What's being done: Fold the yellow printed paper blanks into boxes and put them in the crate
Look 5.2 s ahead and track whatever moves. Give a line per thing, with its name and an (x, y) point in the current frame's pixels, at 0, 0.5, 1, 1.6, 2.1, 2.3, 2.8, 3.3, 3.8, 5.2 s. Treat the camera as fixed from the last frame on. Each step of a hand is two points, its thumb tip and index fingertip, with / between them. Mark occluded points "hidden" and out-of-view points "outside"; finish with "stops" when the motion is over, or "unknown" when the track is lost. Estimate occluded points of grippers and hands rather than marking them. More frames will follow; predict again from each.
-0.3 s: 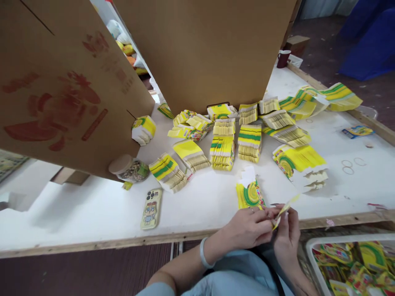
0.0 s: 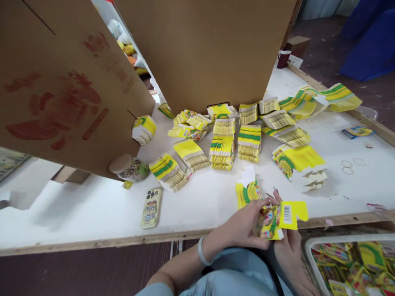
yellow printed box blank: (277, 220) (268, 213) (264, 251) (266, 262) (268, 262) (311, 263) hidden hidden hidden hidden
yellow printed box blank: (249, 192) (249, 192) (249, 192) (249, 192) (249, 192) (252, 190) (252, 205) (280, 222) (268, 225) (262, 263)
left hand: (274, 249)/(273, 203) (269, 220)/(269, 218) unknown

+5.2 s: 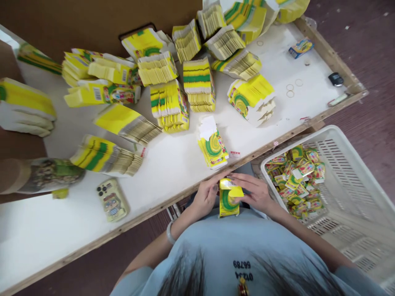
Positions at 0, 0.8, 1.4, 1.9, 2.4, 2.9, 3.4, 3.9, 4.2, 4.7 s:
yellow printed box blank: (213, 146) (213, 146) (228, 163) (239, 172) (242, 172) (230, 168) (229, 175) (230, 183) (230, 193) (232, 189)
left hand: (220, 183)/(229, 171) (217, 166)/(210, 155) (220, 170)/(213, 179) (237, 196)/(234, 157) (238, 193)/(232, 158) (231, 181)/(231, 156) (225, 172)/(235, 166) (224, 178)/(217, 156) (225, 185)/(227, 179) (225, 188)/(229, 174)
right hand: (234, 198)/(229, 185) (243, 178)/(235, 170) (235, 156)/(235, 145) unknown

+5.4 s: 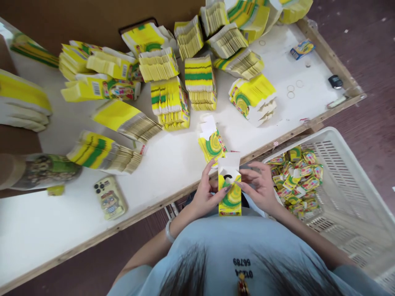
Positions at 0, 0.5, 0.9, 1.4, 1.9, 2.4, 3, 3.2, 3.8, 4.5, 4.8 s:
yellow printed box blank: (212, 144) (212, 144) (212, 144) (212, 144) (212, 146) (234, 157) (244, 167) (235, 163) (231, 176) (228, 202) (234, 220)
left hand: (228, 188)/(216, 160) (225, 187)/(221, 177) (220, 183)/(228, 171) (223, 178)/(225, 168) (211, 153)/(201, 154) (219, 172)/(218, 176) (239, 186)/(240, 162) (232, 178)/(235, 164) (223, 177)/(214, 153) (220, 185)/(228, 170) (221, 190)/(221, 168)
right hand: (237, 183)/(237, 172) (235, 179)/(238, 163) (233, 201)/(228, 176) (233, 186)/(225, 172) (304, 154)/(317, 141) (235, 146)/(234, 142) (244, 160)/(232, 146) (240, 158)/(231, 151) (237, 168)/(237, 159) (233, 212)/(223, 188) (228, 206)/(223, 184)

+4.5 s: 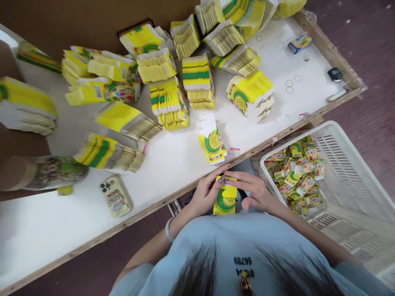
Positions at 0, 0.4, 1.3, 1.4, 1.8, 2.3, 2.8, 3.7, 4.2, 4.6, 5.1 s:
yellow printed box blank: (225, 196) (228, 206) (319, 158) hidden hidden hidden hidden hidden hidden hidden hidden
yellow printed box blank: (212, 143) (212, 143) (210, 140) (210, 141) (213, 146) (222, 129) (218, 127) (216, 153) (218, 155) (217, 157) (233, 154)
yellow printed box blank: hidden hidden hidden hidden hidden hidden hidden hidden (207, 132) (207, 132) (211, 142)
left hand: (219, 182)/(227, 167) (220, 186)/(220, 165) (213, 142)/(198, 140) (211, 141)/(199, 144) (209, 155)/(207, 160) (224, 153)/(217, 123) (222, 133)/(224, 122) (215, 154)/(210, 139) (209, 151)/(205, 133) (210, 144)/(217, 137) (215, 143)/(204, 136)
right hand: (232, 207)/(222, 185) (228, 202)/(222, 181) (298, 159)/(300, 146) (292, 159)/(298, 146) (218, 141)/(220, 132) (224, 121)/(210, 113) (221, 116)/(218, 117) (218, 138)/(218, 148) (223, 143)/(216, 137) (216, 157)/(212, 141) (242, 142)/(234, 140)

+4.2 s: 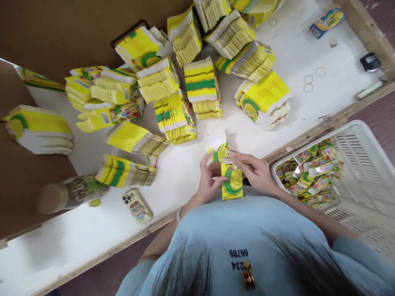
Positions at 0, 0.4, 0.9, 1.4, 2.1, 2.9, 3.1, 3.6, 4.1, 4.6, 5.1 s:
yellow printed box blank: (232, 179) (230, 181) (247, 175) hidden hidden hidden hidden hidden hidden hidden hidden
yellow printed box blank: (219, 152) (219, 152) (223, 158) (219, 163) (234, 159) (227, 173) (225, 182) (224, 182) (225, 182) (325, 154) hidden
yellow printed box blank: hidden hidden hidden hidden (214, 154) (214, 154) (214, 154) (214, 154) (214, 154) (220, 161) (229, 164)
left hand: (223, 177)/(216, 151) (223, 169)/(229, 156) (227, 161)/(214, 151) (218, 170)/(212, 181) (237, 179)/(234, 149) (223, 174)/(213, 151) (226, 176)/(224, 167) (215, 170)/(220, 158) (211, 165)/(207, 152) (219, 162)/(211, 175) (229, 175)/(227, 167)
right hand: (236, 166)/(229, 157) (230, 181)/(224, 161) (256, 165)/(247, 158) (243, 154)/(246, 138) (234, 156)/(219, 147) (229, 166)/(236, 157) (228, 170)/(227, 172) (225, 182)/(217, 168) (228, 177)/(218, 167) (311, 150)/(316, 141) (234, 156)/(224, 141)

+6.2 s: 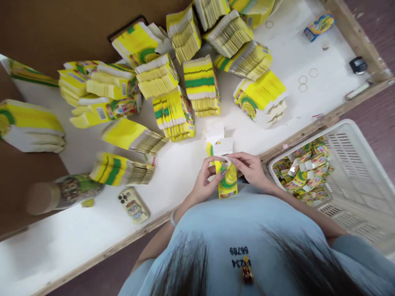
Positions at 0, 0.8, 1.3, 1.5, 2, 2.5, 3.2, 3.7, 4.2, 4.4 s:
yellow printed box blank: (227, 175) (227, 178) (326, 153) hidden hidden hidden hidden hidden hidden hidden
yellow printed box blank: hidden (217, 147) (219, 155) (220, 157) (231, 159) (234, 160) (226, 171) (229, 177) stops
right hand: (230, 160)/(226, 160) (230, 175)/(218, 161) (308, 147)/(310, 142) (267, 143)/(265, 134) (236, 154)/(226, 141) (236, 158)/(225, 152) (230, 165)/(232, 155) (235, 163)/(233, 164) (231, 176)/(225, 161) (232, 175)/(224, 161)

